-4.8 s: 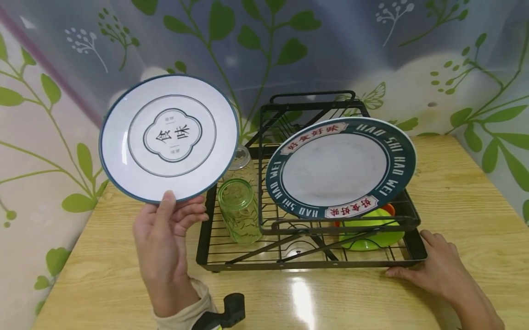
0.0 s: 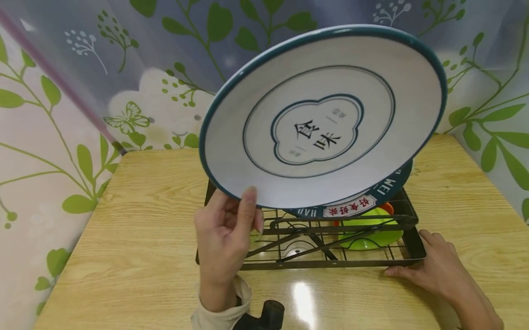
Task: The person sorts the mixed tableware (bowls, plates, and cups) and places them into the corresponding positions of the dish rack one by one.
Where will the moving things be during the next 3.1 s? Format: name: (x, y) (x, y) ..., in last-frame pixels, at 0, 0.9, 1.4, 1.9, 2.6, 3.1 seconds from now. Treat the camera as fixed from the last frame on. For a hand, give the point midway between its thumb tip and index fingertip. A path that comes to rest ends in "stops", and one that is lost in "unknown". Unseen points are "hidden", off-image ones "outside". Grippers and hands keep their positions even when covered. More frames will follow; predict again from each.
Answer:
white plate with thin blue rim and central Chinese characters: (319, 128) (348, 157) (353, 168) (355, 179) stops
left hand: (257, 190) (266, 191) (269, 191) stops

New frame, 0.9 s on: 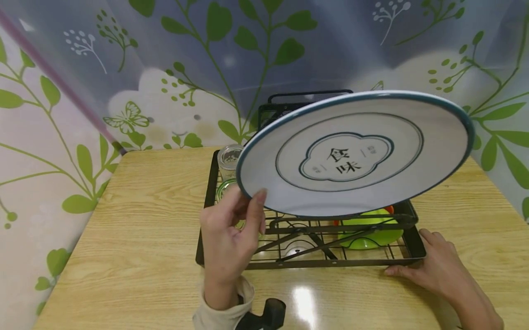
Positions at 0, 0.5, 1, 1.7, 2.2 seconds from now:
white plate with thin blue rim and central Chinese characters: (348, 157) (353, 167) (354, 178) stops

